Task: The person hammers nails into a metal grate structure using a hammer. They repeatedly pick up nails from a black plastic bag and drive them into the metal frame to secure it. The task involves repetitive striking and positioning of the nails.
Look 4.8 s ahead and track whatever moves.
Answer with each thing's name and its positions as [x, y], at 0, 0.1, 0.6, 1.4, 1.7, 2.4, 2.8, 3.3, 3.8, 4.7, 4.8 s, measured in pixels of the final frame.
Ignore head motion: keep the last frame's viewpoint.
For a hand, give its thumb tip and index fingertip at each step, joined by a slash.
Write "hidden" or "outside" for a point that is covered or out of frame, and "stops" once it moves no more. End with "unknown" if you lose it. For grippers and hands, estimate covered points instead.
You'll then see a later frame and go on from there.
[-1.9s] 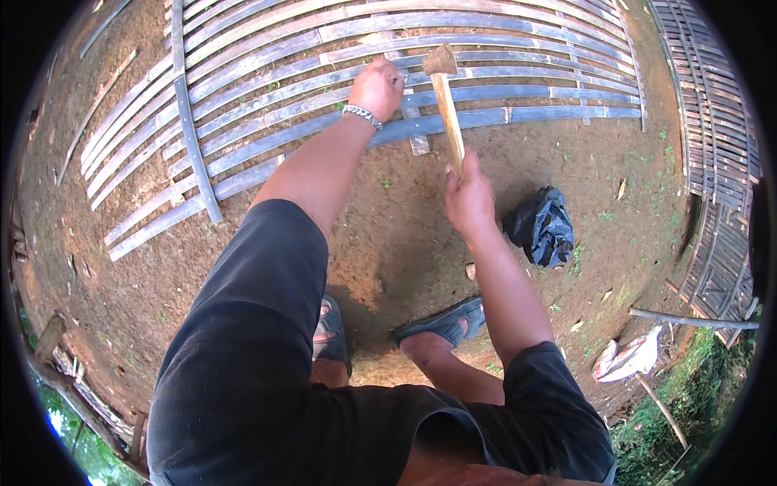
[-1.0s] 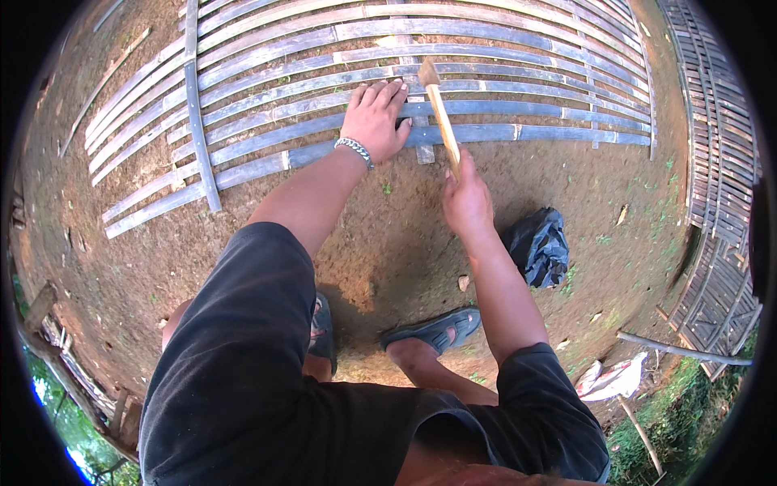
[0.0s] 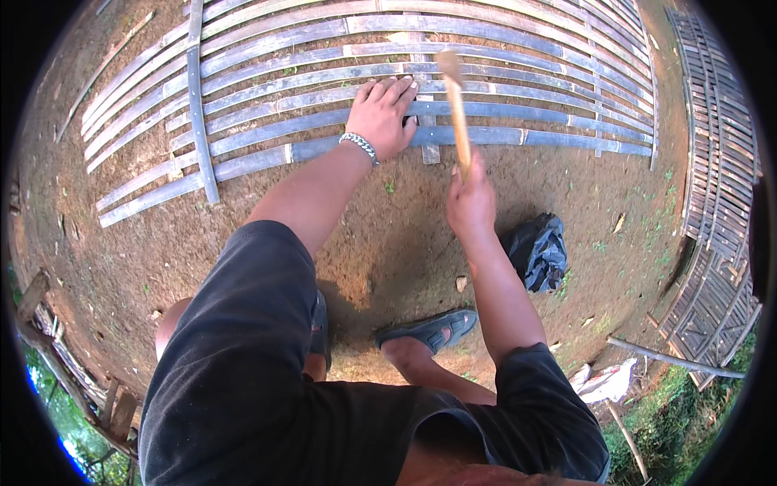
hatchet with wooden handle: [456, 107] [450, 110] [469, 106] [481, 106] [483, 104] [481, 110] [496, 117] [449, 121] [480, 109] [477, 199] [473, 213]
right hand: [456, 173]/[472, 142] [456, 174]/[471, 144] [462, 173]/[480, 141] [464, 170]/[483, 139] [464, 170]/[485, 143] [459, 172]/[482, 150] [462, 172]/[483, 152] [450, 174]/[464, 164] [456, 167]/[474, 159] [473, 245]/[489, 224] [475, 259]/[488, 236]

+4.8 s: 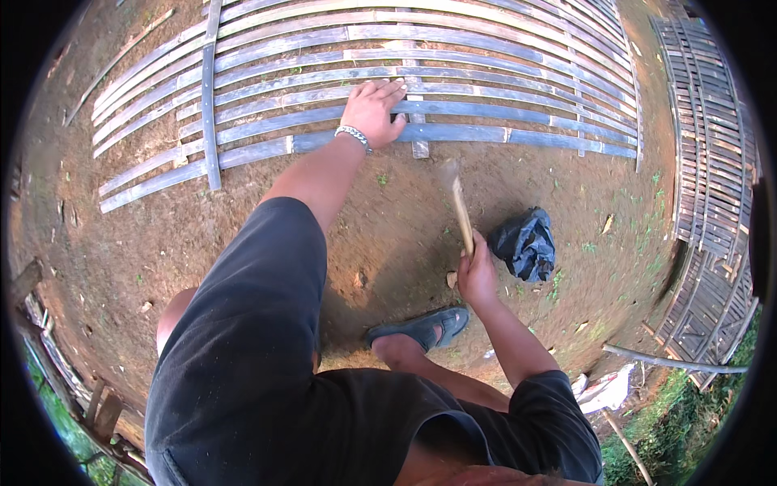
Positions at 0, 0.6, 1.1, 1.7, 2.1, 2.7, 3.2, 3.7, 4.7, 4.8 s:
hatchet with wooden handle: [459, 204] [445, 236] [445, 236] [445, 236] [445, 236] [445, 236] [441, 231] [438, 227] stops
small metal nail: hidden hidden hidden hidden hidden hidden [402, 212] [399, 84] [404, 73] [403, 72]
left hand: [399, 115]/[401, 87] [208, 136]/[211, 133] [345, 131]/[346, 108] [363, 112]/[376, 72] [360, 115]/[377, 76] [424, 211]/[439, 194] [387, 218]/[394, 212] [400, 95]/[396, 96] [403, 73]/[398, 73] [403, 74]/[399, 74]
right hand: [464, 253]/[476, 230] [482, 302]/[472, 294] [522, 266]/[520, 266] [515, 237]/[512, 232] [515, 236]/[513, 235] [522, 238]/[526, 227] [399, 223]/[407, 203] [444, 267]/[454, 246] [453, 284]/[457, 257] [456, 283]/[458, 255]

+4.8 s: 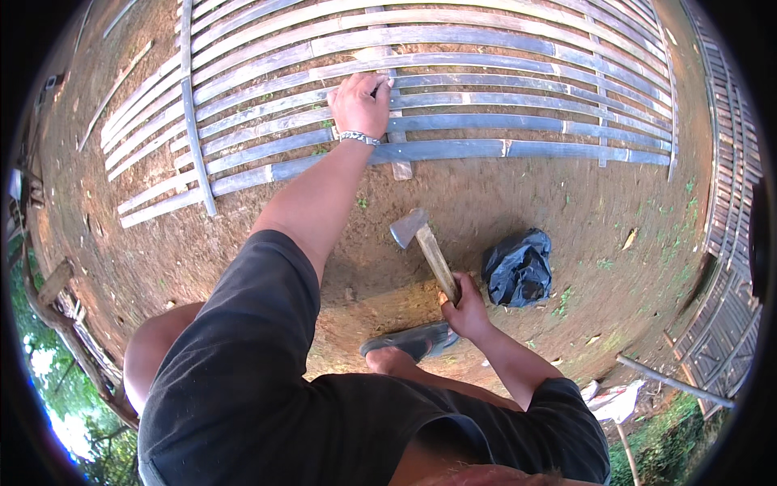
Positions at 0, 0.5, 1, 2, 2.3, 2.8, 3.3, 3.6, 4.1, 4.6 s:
hatchet with wooden handle: [429, 247] [451, 130] [430, 102] [431, 101] [423, 107] [439, 95] [424, 105] [424, 103] [439, 98] [436, 110]
left hand: [388, 83]/[384, 83] [391, 83]/[387, 83] [393, 82]/[390, 81] [392, 81]/[390, 83] [393, 82]/[390, 83] [392, 83]/[390, 84] [393, 85]/[390, 87] [392, 84]/[389, 86] [394, 85]/[390, 85] [388, 116]/[364, 78]
right hand: [447, 302]/[453, 273] [449, 208]/[458, 185] [441, 170]/[452, 141] [447, 170]/[457, 138] [444, 171]/[454, 138] [447, 170]/[458, 137] [447, 170]/[457, 138] [444, 169]/[456, 139] [449, 169]/[461, 139] [446, 177]/[456, 148]

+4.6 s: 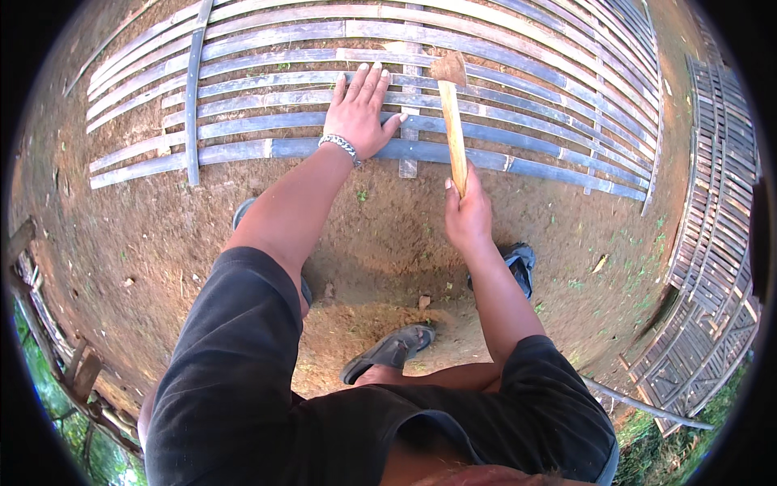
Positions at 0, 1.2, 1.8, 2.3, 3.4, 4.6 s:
hatchet with wooden handle: [452, 115] [440, 111] [485, 100] [449, 111] [488, 105] [380, 259]
right hand: [450, 181]/[463, 156] [452, 176]/[466, 148] [451, 172]/[468, 143] [453, 175]/[469, 149] [454, 164]/[467, 156] [417, 300]/[415, 281]

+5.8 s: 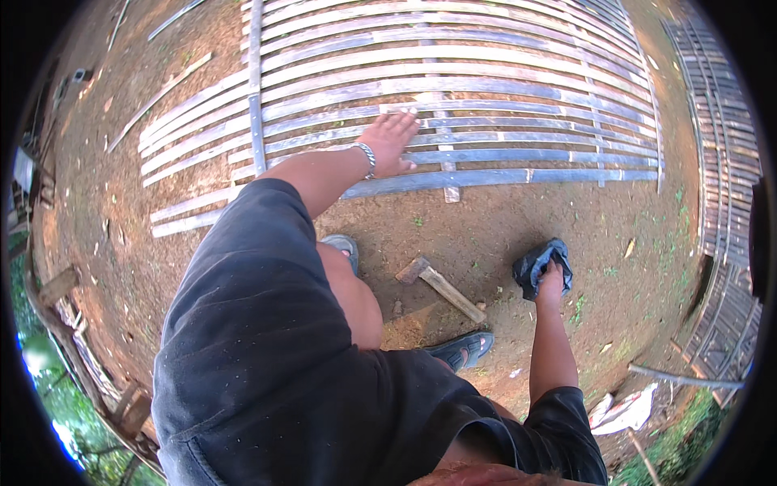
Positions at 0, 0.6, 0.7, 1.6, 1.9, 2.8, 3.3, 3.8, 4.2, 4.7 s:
hatchet with wooden handle: [439, 286] [439, 286] [439, 286] [439, 286] [439, 286] [439, 286] [434, 284] [434, 288] [433, 284] [465, 215]
small metal nail: hidden hidden hidden hidden hidden [437, 178] [432, 95] [437, 100] stops
left hand: [413, 164]/[418, 122] [413, 172]/[421, 134] [396, 174]/[403, 135] [414, 174]/[421, 142] [459, 204]/[464, 191] [437, 171]/[436, 174] [436, 97]/[428, 97] [438, 101]/[433, 98] stops
right hand: [544, 273]/[550, 256] [547, 269]/[550, 266] [541, 262]/[542, 259] [561, 279]/[560, 275] [565, 249]/[576, 241] [440, 209]/[453, 200] [453, 312]/[460, 294] [452, 318]/[460, 298] [453, 320]/[461, 298] [458, 269]/[465, 243]

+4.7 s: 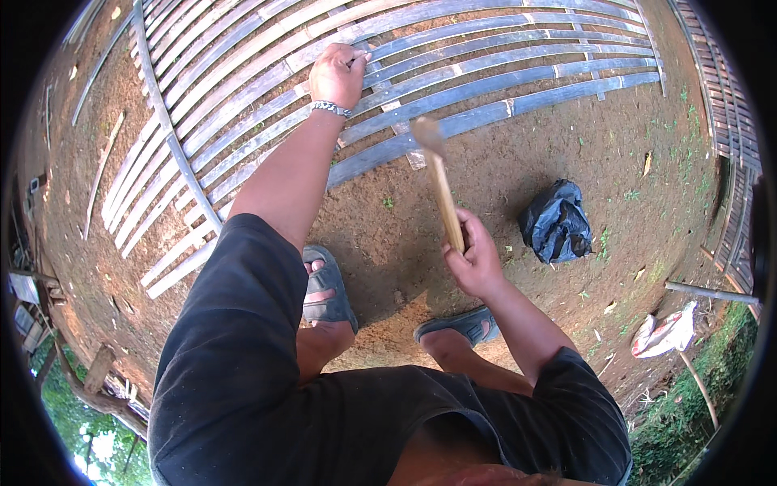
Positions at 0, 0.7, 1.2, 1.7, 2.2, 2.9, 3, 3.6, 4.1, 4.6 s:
hatchet with wooden handle: [439, 180] [419, 97] [396, 75] [401, 74] [393, 77] [393, 76] [399, 69] [409, 76] [429, 98] [404, 64]
left hand: [368, 57]/[359, 57] [370, 58]/[362, 58] [369, 58]/[365, 60] [370, 60]/[366, 62] [368, 59]/[365, 63] [368, 60]/[365, 63] [370, 59]/[364, 61] [370, 62]/[368, 62] [370, 97]/[344, 63] [374, 105]/[342, 64]
right hand: [448, 247]/[449, 213] [435, 165]/[445, 128] [422, 138]/[427, 102] [425, 139]/[430, 105] [424, 139]/[430, 103] [426, 142]/[430, 106] [425, 140]/[430, 103] [431, 145]/[438, 109] [446, 165]/[457, 131] [429, 129]/[435, 92]

